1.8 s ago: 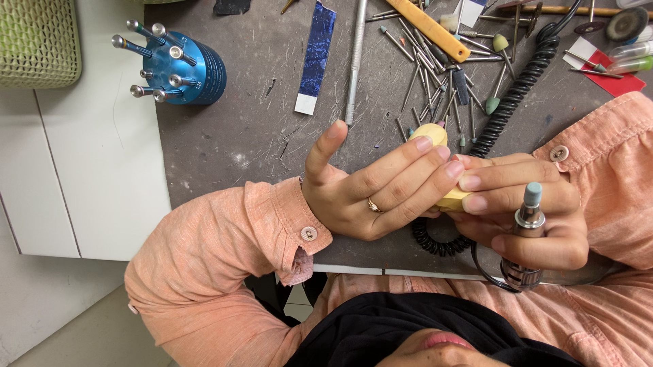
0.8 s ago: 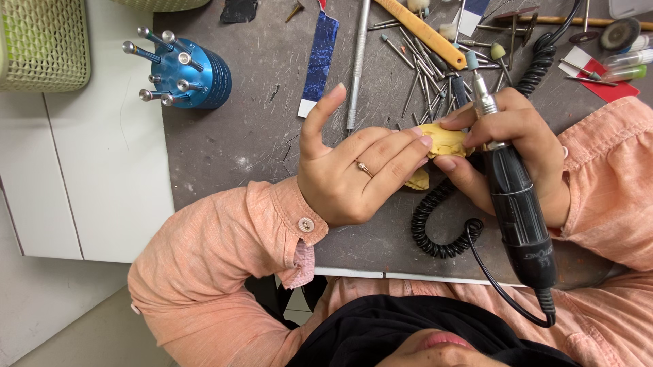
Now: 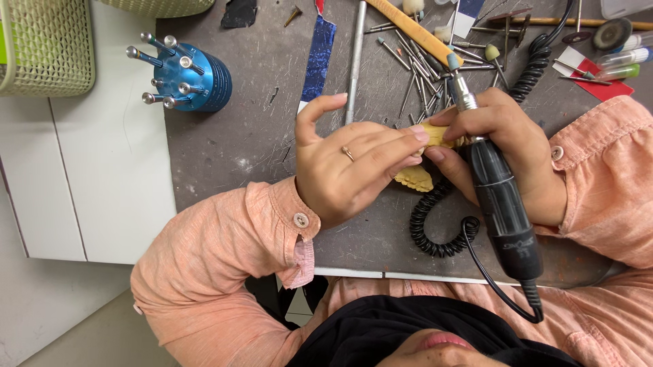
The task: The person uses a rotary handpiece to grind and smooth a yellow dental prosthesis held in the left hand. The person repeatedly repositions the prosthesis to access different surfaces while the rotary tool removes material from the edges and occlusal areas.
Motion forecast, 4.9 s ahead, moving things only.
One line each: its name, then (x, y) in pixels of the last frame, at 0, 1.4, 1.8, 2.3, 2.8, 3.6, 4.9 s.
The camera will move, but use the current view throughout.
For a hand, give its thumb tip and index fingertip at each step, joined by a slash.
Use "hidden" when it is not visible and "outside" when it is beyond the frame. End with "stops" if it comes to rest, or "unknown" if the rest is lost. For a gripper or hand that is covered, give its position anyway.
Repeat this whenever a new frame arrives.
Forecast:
black rotary handpiece: (497, 188) (524, 231) (527, 230) (528, 230) (540, 235) (537, 228) (531, 230)
yellow dental arch model: (426, 149) (412, 138) stops
left hand: (410, 157)/(421, 133) (397, 175)/(405, 155) (401, 177)/(404, 162) (402, 176)/(409, 161) (400, 172)/(410, 154) (401, 170)/(411, 152) (401, 177)/(408, 159)
right hand: (429, 149)/(451, 131) (478, 225)/(474, 179) (476, 222)/(481, 179) (477, 223)/(480, 181) (484, 225)/(487, 182) (483, 219)/(487, 176) (479, 225)/(477, 182)

